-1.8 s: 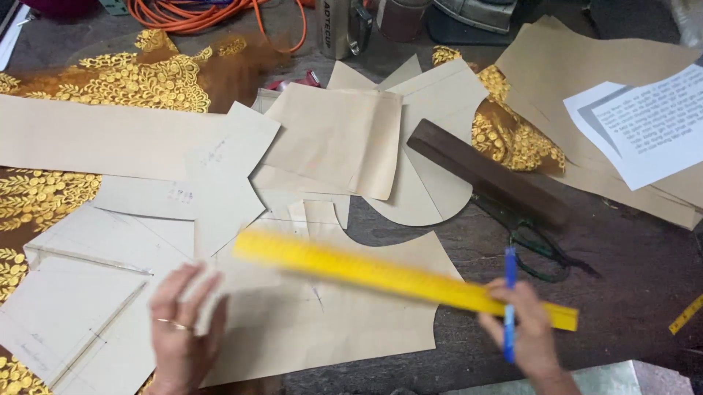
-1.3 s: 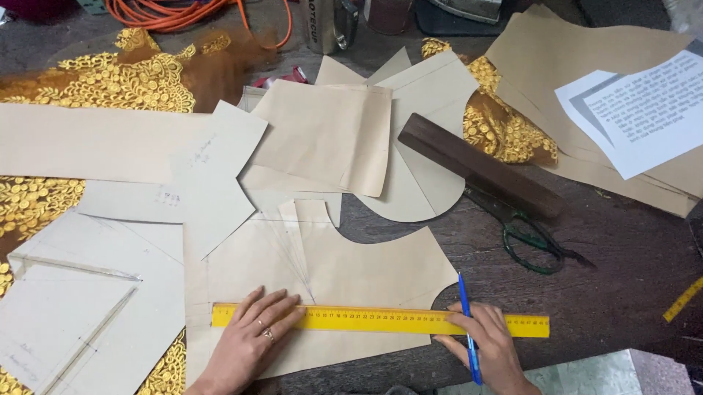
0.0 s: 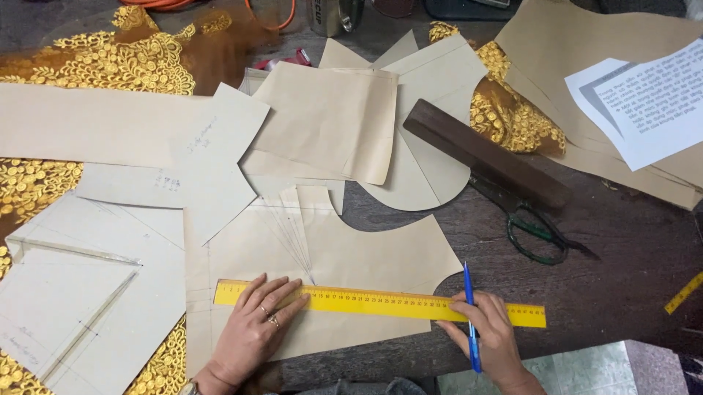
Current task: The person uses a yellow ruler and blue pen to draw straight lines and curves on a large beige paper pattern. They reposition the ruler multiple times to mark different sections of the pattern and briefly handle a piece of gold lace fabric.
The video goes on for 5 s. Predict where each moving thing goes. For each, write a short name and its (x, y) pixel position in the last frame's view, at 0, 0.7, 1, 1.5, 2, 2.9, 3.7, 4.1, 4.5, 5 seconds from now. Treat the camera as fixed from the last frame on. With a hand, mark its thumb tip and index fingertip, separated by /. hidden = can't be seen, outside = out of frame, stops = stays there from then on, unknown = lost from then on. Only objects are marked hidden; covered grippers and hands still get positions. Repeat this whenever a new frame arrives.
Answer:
blue pen: (472, 317) (473, 316) (474, 314) (473, 315) (465, 320) (464, 316) (464, 316) (467, 315) (388, 281) (351, 272)
left hand: (290, 313)/(307, 295) (288, 311)/(307, 295) (288, 312)/(307, 295) (289, 312)/(306, 296) (288, 313)/(305, 295) (287, 311)/(305, 296) (288, 318)/(307, 295) (356, 370)/(359, 299) (359, 381)/(370, 302) (363, 377)/(366, 308)
right hand: (442, 325)/(451, 304) (443, 322)/(454, 304) (443, 321)/(453, 303) (441, 321)/(453, 304) (434, 324)/(443, 302) (435, 322)/(443, 300) (434, 321)/(443, 300) (437, 317)/(445, 298) (367, 283)/(355, 277) (330, 279)/(326, 278)

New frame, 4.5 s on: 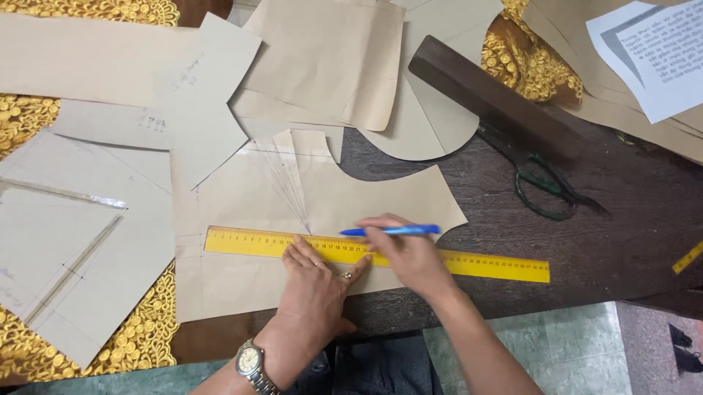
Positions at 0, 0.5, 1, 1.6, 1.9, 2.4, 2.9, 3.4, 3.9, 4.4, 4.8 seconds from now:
yellow ruler: (377, 255) (378, 255) (376, 256) (376, 256) (371, 255) (312, 203) (307, 256) (400, 335) stops
blue pen: (391, 230) (352, 221) (443, 233) (466, 254) (453, 263) (430, 248) (471, 178) (445, 205) stops
left hand: (358, 332)/(370, 256) (362, 329)/(366, 263) (364, 330)/(371, 257) (348, 304)/(357, 249) (315, 259)/(314, 227) (268, 186)/(193, 176) (324, 281)/(321, 324) (410, 341)/(379, 315) (409, 341)/(381, 312) stops
right hand: (369, 231)/(356, 227) (330, 227)/(326, 228) (418, 238)/(412, 239) (443, 247)/(430, 233) (425, 274)/(425, 244) (395, 241)/(401, 231) (448, 180)/(426, 172) (420, 220)/(411, 213) stops

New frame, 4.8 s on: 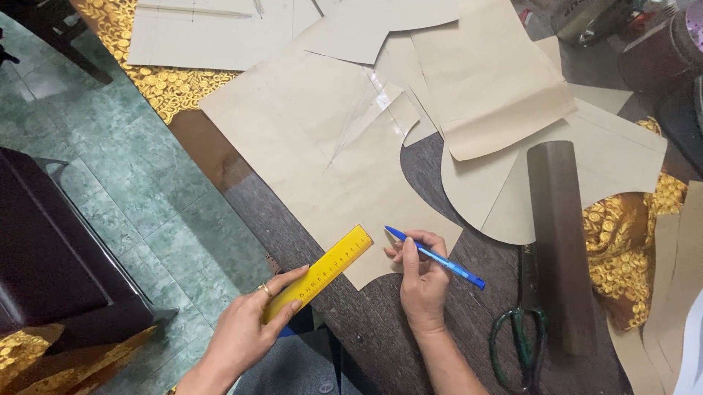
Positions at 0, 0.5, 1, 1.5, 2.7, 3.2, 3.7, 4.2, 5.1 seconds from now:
yellow ruler: (294, 297) (287, 285) (278, 244) (301, 268) (289, 164) (319, 207) (325, 227) (324, 225) (323, 219)
blue pen: (435, 257) (435, 255) (471, 264) (482, 271) (388, 271) (360, 288) (369, 309) (389, 322) (407, 318)
left hand: (295, 302)/(305, 269) (287, 295)/(293, 259) (270, 255)/(279, 221) (297, 278)/(303, 245) (240, 104)/(230, 110) (271, 143)/(278, 156) (282, 186)/(309, 169) (280, 188)/(304, 178) (280, 183)/(301, 175)
right hand: (407, 243)/(407, 236) (409, 243)/(409, 235) (448, 247)/(442, 234) (457, 253)/(455, 242) (341, 256)/(384, 228) (339, 275)/(365, 247) (352, 294)/(372, 271) (364, 299)/(396, 283) (391, 296)/(419, 283)

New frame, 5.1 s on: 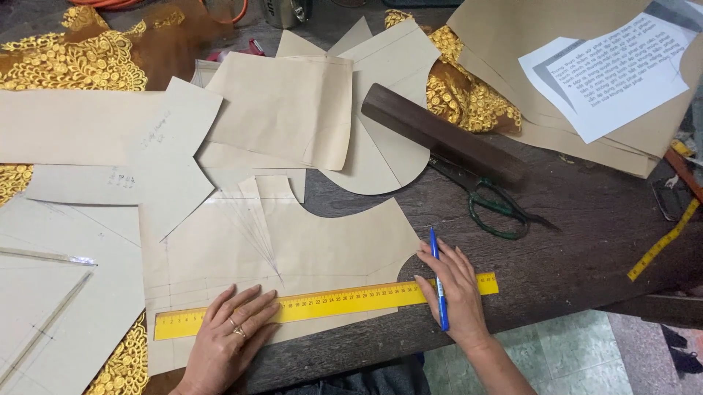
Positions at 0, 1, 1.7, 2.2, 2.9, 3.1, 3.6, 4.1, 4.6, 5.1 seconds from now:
left hand: (274, 326)/(279, 304) (273, 321)/(281, 291) (274, 322)/(283, 293) (275, 321)/(284, 292) (276, 319)/(284, 290) (275, 318)/(282, 291) (276, 318)/(273, 297) stops
right hand: (416, 280)/(418, 253) (416, 279)/(418, 253) (417, 278)/(419, 253) (418, 278)/(419, 252) (429, 271)/(434, 248) stops

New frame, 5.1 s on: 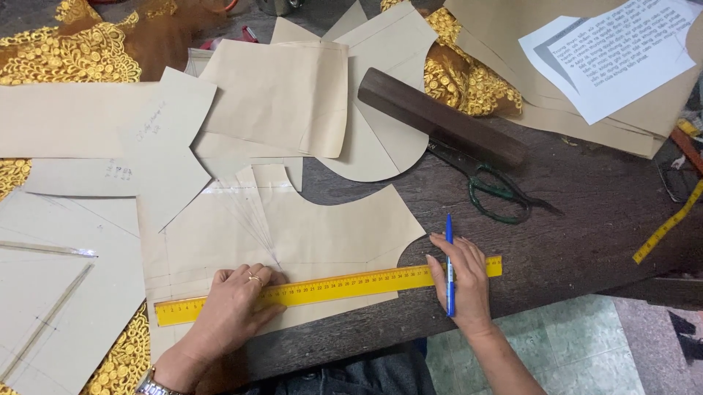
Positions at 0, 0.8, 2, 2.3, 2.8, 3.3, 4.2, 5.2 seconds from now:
yellow ruler: (330, 290) (328, 290) (334, 292) (345, 287) (369, 251) (408, 248) (416, 243) (413, 231)
blue pen: (449, 266) (449, 266) (440, 278) (435, 284) (448, 281) (477, 329) (486, 275) (481, 245)
left hand: (280, 308)/(278, 288) (281, 308)/(279, 288) (294, 289)/(285, 289) (314, 280)/(302, 280) (329, 227)/(323, 208) (389, 251)/(372, 211) (420, 260)/(405, 206) (421, 263)/(407, 202)
right hand: (429, 259)/(432, 238) (428, 259)/(431, 239) (407, 279)/(421, 253) (399, 298)/(412, 260) (415, 282)/(432, 256) (445, 317)/(464, 301) (469, 256)/(460, 237) (454, 232)/(450, 226)

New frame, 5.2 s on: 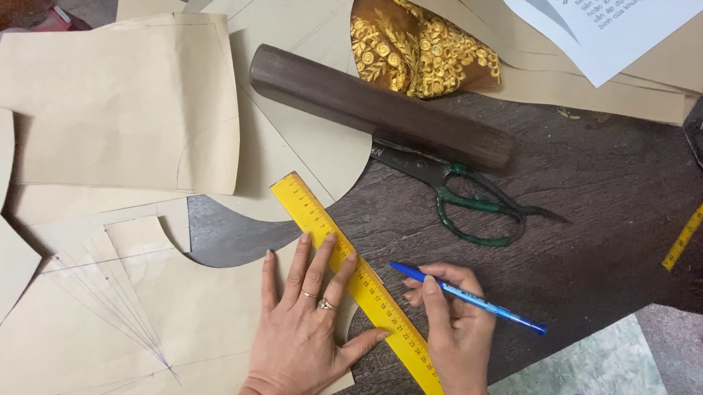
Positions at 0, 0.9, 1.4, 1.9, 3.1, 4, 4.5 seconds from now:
yellow ruler: (369, 293) (367, 292) (368, 291) (367, 291) (366, 289) (372, 299) (381, 311)
blue pen: (468, 297) (465, 300) (465, 300) (461, 301) (461, 304) (475, 335) (454, 393)
right hand: (429, 282)/(422, 269) (425, 285)/(420, 272) (425, 283)/(420, 271) (421, 288)/(415, 282) (420, 291)/(415, 285) (442, 305)/(428, 282) outside/(432, 362)

